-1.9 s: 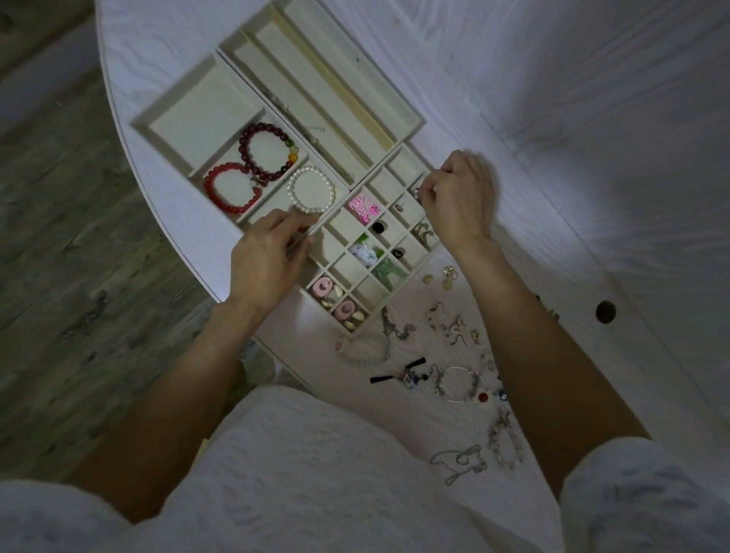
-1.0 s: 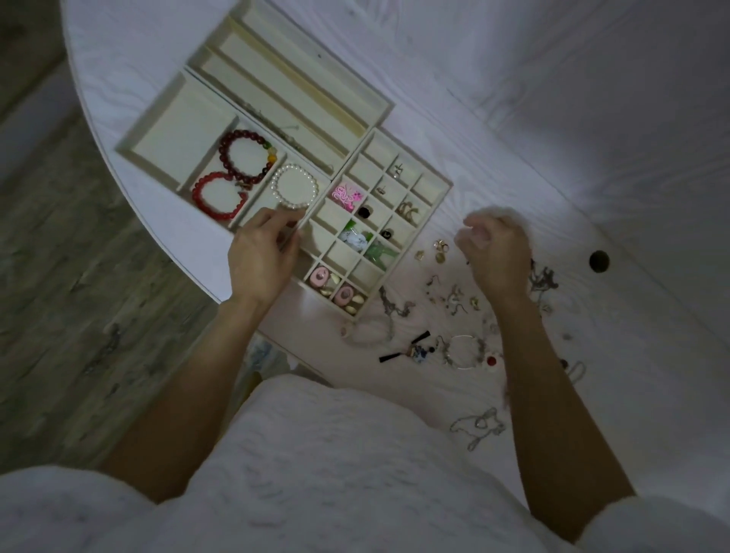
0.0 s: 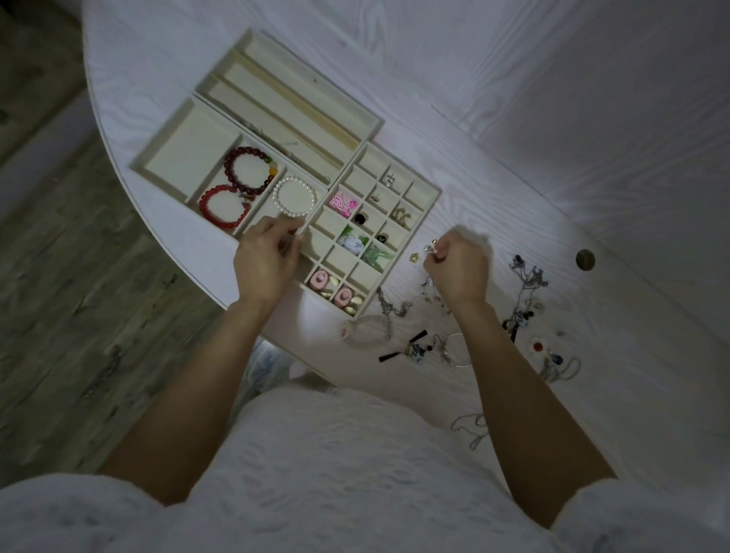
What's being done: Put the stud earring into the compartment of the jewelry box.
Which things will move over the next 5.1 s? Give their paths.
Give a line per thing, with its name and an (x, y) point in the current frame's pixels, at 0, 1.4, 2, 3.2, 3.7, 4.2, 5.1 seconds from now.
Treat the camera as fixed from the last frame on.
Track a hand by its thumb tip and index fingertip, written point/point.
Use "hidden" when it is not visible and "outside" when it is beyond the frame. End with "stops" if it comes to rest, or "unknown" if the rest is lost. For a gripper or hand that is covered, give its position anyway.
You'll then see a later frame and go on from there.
black and gold stud earring: (435, 245) (391, 237) (391, 239) stops
right hand: (433, 252)/(437, 249) (398, 232)/(390, 229) (400, 234)/(395, 235) (399, 235)/(396, 238) (457, 242)/(456, 230) (416, 262)/(419, 257) (425, 267)/(422, 266)

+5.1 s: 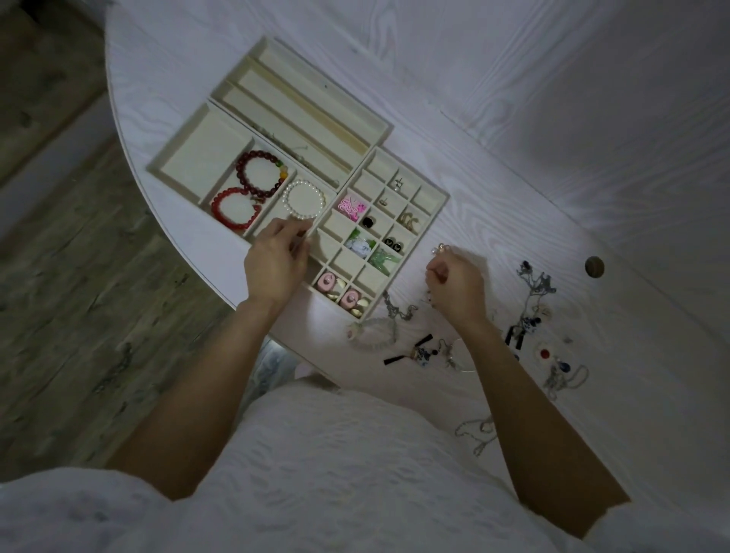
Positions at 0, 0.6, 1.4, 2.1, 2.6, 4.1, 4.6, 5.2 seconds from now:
gold stud earring: (431, 269) (436, 221) (365, 185) stops
ring-shaped stud earring: (443, 247) hidden hidden hidden hidden (446, 253) (448, 219) (422, 197)
left hand: (306, 239)/(308, 222) (305, 239)/(307, 224) (305, 241)/(308, 223) (305, 241)/(308, 222) (306, 239)/(308, 222) (379, 296)/(387, 275) (389, 282)/(390, 273) (405, 215)/(407, 202)
right hand: (432, 271)/(429, 270) (443, 228)/(436, 220) (374, 181)/(369, 180) (363, 182)/(363, 176) (363, 186)/(357, 175) (454, 250)/(450, 249) (455, 216)/(449, 218) (455, 192)/(441, 192)

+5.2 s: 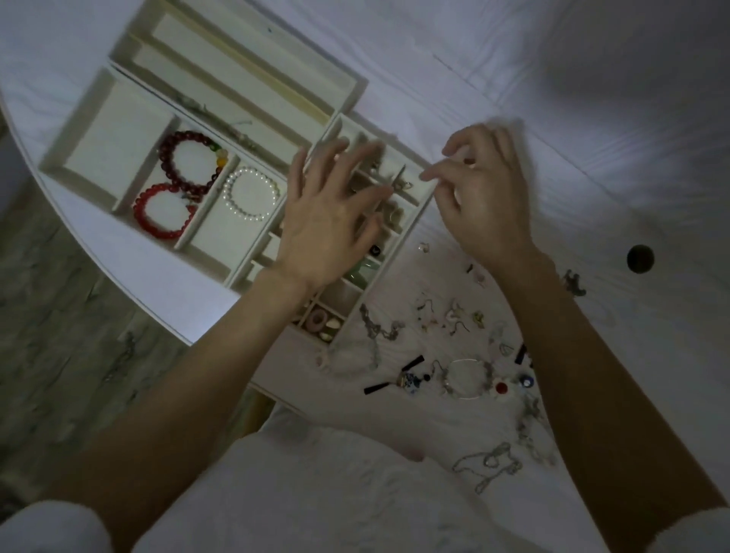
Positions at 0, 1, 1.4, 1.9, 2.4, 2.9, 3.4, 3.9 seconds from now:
pearl stud earring: (423, 247) (423, 247) (423, 247) (423, 247) (430, 244) (422, 213) (380, 165) (386, 158)
left hand: (379, 210)/(384, 190) (392, 199)/(399, 176) (387, 202)/(394, 179) (379, 210)/(370, 192) (381, 268)/(391, 240) (380, 256)/(384, 239) (274, 188)/(271, 174) (274, 186)/(271, 167)
right hand: (446, 174)/(429, 173) (436, 182)/(417, 187) (430, 185)/(418, 193) (459, 204)/(450, 199) (434, 245)/(435, 247) (425, 215)/(421, 206) (392, 166)/(377, 145) (394, 154)/(395, 152)

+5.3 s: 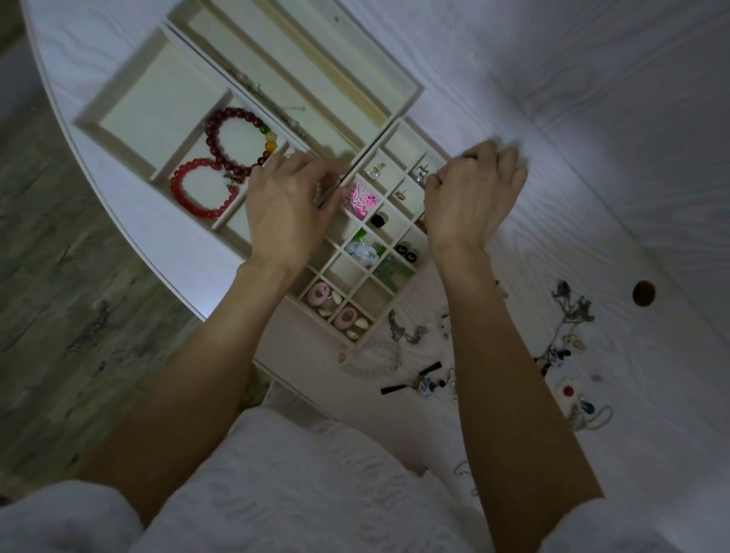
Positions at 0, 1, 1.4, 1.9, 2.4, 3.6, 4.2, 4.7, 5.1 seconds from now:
right hand: (455, 165)/(456, 170) (452, 163)/(451, 171) (460, 164)/(453, 164) (441, 154)/(451, 165) (446, 161)/(437, 158) (434, 174)/(432, 177) (434, 177)/(433, 178) (453, 174)/(452, 182) (451, 176)/(444, 181)

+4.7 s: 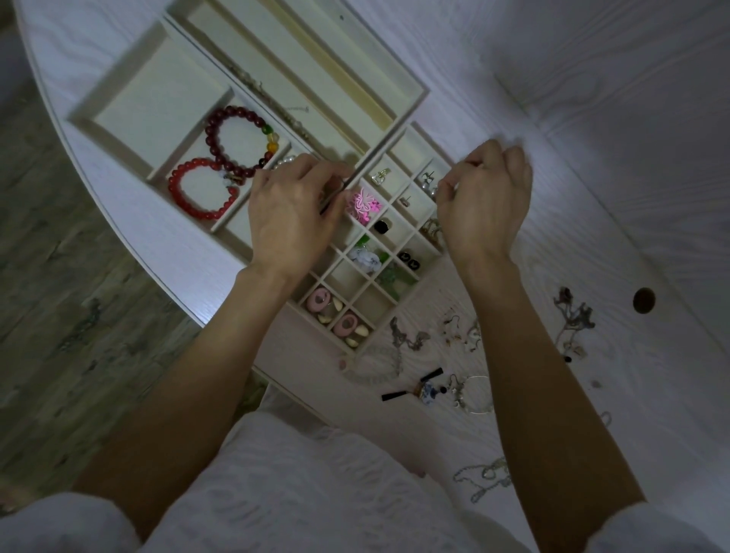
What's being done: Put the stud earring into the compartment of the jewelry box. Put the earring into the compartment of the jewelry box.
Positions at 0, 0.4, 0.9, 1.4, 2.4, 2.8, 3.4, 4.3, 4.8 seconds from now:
small gold earring: (498, 339) (498, 339) (498, 339) (498, 339) (480, 320) (498, 328) (434, 247) (421, 243) (419, 248)
left hand: (349, 188)/(345, 168) (348, 189)/(344, 167) (348, 190)/(344, 168) (361, 191)/(347, 172) (435, 391)/(438, 357) (436, 359)/(440, 344) (323, 222)/(314, 206) (315, 222)/(314, 202) (315, 221)/(314, 202)
right hand: (457, 179)/(456, 186) (456, 181)/(449, 185) (457, 176)/(453, 180) (535, 328)/(533, 318) (493, 327)/(483, 309) (503, 329)/(511, 325) (438, 246)/(439, 242) (435, 244)/(430, 238) (429, 246)/(427, 246)

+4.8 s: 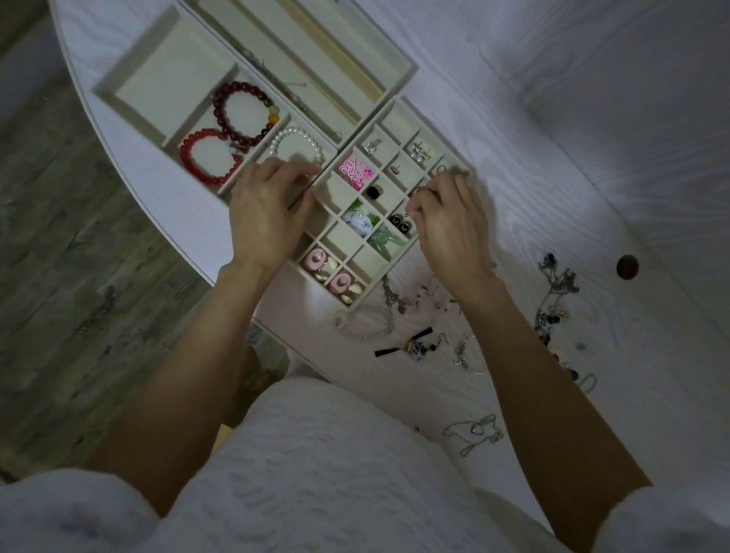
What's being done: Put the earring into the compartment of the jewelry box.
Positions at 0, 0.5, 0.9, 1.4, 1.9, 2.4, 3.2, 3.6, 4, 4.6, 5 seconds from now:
small silver earring: hidden hidden hidden hidden hidden (471, 287) (455, 252) (416, 216) stops
right hand: (418, 210)/(416, 210) (439, 213)/(425, 206) (426, 223)/(411, 212) (427, 221)/(416, 217) (469, 240)/(454, 223) (474, 295)/(475, 280) (457, 252)/(454, 244) (420, 217)/(418, 213) (437, 214)/(436, 208) (437, 228)/(423, 217) (431, 224)/(419, 212)

